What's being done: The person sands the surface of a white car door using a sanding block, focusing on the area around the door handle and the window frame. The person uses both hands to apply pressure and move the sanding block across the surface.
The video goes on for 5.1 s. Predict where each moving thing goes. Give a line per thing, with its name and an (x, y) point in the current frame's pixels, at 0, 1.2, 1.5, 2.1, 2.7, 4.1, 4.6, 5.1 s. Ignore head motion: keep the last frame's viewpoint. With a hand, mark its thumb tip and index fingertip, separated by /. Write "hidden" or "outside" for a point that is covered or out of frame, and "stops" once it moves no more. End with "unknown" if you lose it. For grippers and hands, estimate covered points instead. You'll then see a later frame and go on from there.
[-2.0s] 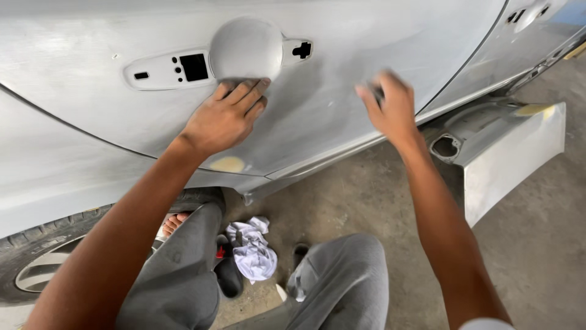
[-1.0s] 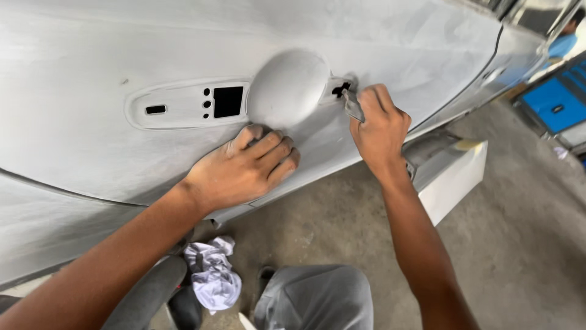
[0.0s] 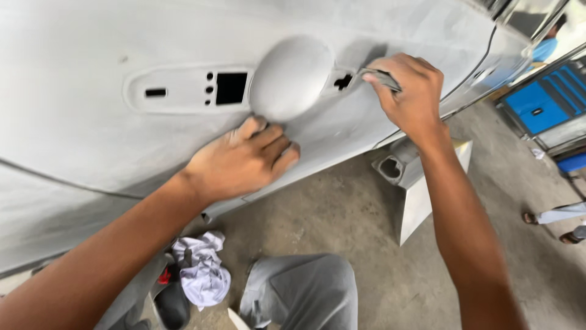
folded gray sandpaper: (385, 80) (360, 109) (364, 109) (362, 110) (343, 115) (348, 117) (350, 111) (349, 107)
left hand: (277, 158)/(285, 146) (277, 164)/(275, 159) (281, 162)/(276, 162) (277, 161)/(279, 154) (277, 156)/(274, 153) (286, 161)/(287, 155) stops
right hand: (371, 70)/(378, 70) (344, 99)/(354, 89) (338, 94)/(355, 92) (347, 94)/(358, 89) (330, 103)/(346, 100) (329, 103)/(341, 96) (329, 109)/(339, 93) (325, 92)/(338, 89)

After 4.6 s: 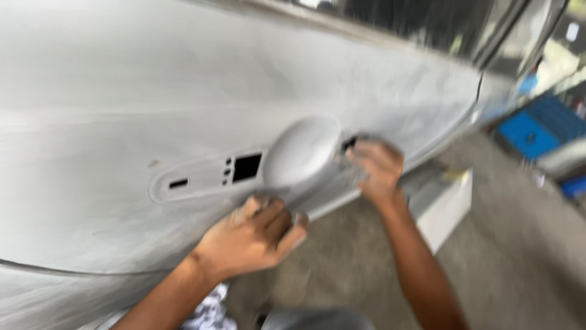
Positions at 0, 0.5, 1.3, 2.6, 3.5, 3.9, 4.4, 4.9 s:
folded gray sandpaper: (355, 170) (355, 167) (361, 158) (350, 160) (355, 162) (356, 163) (364, 163) (329, 209)
left hand: (289, 226)/(292, 221) (292, 226)/(294, 221) (288, 234)/(294, 226) (290, 232)/(298, 223) (290, 226)/(294, 222) (292, 230)/(296, 223) (288, 228)/(295, 224) (292, 219)/(305, 192)
right hand: (334, 168)/(344, 152) (330, 152)/(343, 149) (328, 152)/(349, 148) (322, 152)/(341, 154) (338, 151)/(342, 164) (333, 154)/(341, 156) (345, 151)/(348, 155) (315, 202)/(312, 204)

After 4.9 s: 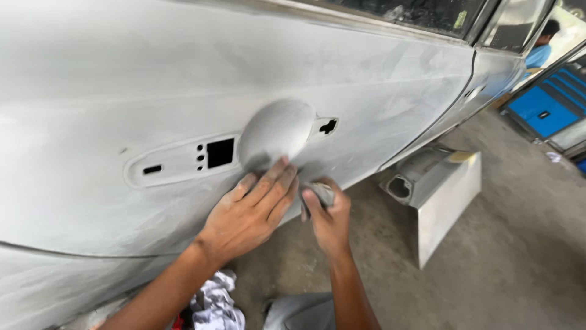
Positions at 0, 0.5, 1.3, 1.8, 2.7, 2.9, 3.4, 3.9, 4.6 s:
folded gray sandpaper: (320, 195) (319, 249) (313, 132) (315, 131) (314, 143) (316, 144) (315, 125) (316, 245) (297, 148)
left hand: (280, 205)/(291, 178) (321, 252)/(312, 240) (306, 143)/(308, 123) (311, 133)/(304, 125) (304, 128)/(304, 132) (305, 141)/(304, 142) (305, 125)/(304, 127) (308, 229)/(316, 213) (259, 188)/(261, 174)
right hand: (305, 189)/(303, 191) (322, 243)/(311, 240) (293, 262)/(289, 266) (281, 275)/(280, 273) (259, 288)/(263, 280) (259, 289)/(260, 282) (260, 293)/(260, 280) (311, 263)/(319, 225) (310, 147)/(316, 131)

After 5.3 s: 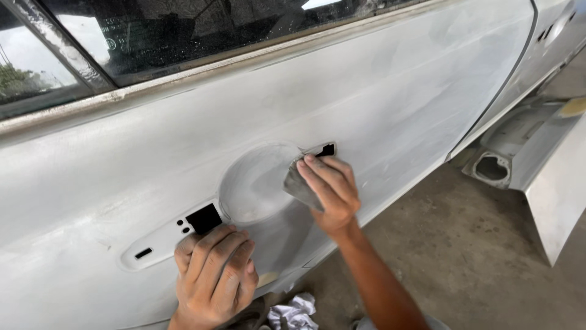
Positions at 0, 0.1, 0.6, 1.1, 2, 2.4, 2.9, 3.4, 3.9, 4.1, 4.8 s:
folded gray sandpaper: (300, 184) (324, 171) (315, 179) (327, 176) (341, 160) (330, 167) (317, 169) (337, 163) (364, 158) (333, 167) (321, 167)
left hand: (248, 249)/(248, 240) (251, 252)/(251, 243) (246, 254)/(247, 247) (250, 255)/(251, 251) (254, 256)/(254, 252) (249, 254)/(249, 254) (248, 256)/(249, 258) (247, 260)/(246, 258) (244, 261)/(244, 261) (245, 262)/(245, 260) (249, 255)/(249, 254)
right hand: (302, 173)/(303, 161) (315, 164)/(315, 151) (323, 167)/(319, 152) (330, 154)/(324, 154) (331, 142)/(320, 145) (339, 141)/(330, 148) (318, 142)/(310, 151) (341, 142)/(330, 147) (351, 148)/(342, 138) (335, 150)/(325, 150) (332, 148)/(323, 151)

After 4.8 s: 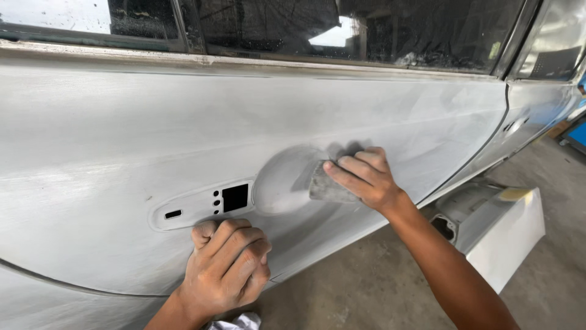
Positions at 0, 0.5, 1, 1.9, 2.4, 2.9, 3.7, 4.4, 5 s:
folded gray sandpaper: (329, 184) (328, 184) (350, 181) (342, 180) (365, 194) (350, 180) (330, 269) (375, 180) (375, 187)
left hand: (255, 249)/(259, 247) (253, 248)/(257, 250) (254, 253)/(256, 252) (259, 248)/(261, 243) (258, 245)/(258, 245) (261, 248)/(261, 244) (322, 272)/(319, 270) (288, 253)/(290, 247) (282, 261)/(288, 254)
right hand: (342, 170)/(336, 170) (338, 169)/(332, 171) (346, 172)/(338, 166) (358, 170)/(348, 160) (382, 205)/(357, 178) (353, 183)/(350, 166) (311, 292)/(312, 273) (361, 167)/(371, 179) (362, 170)/(369, 178)

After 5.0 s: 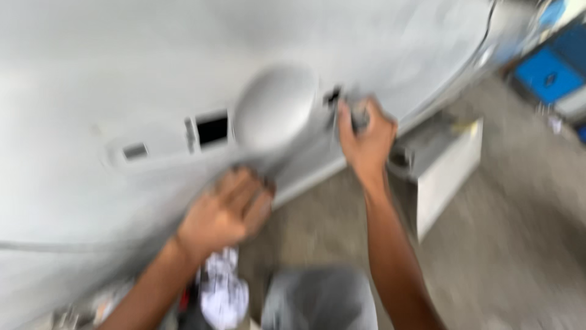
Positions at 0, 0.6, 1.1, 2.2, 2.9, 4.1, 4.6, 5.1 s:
folded gray sandpaper: (357, 117) (368, 100) (358, 112) (357, 112) (354, 114) (357, 109) (364, 108) (370, 105)

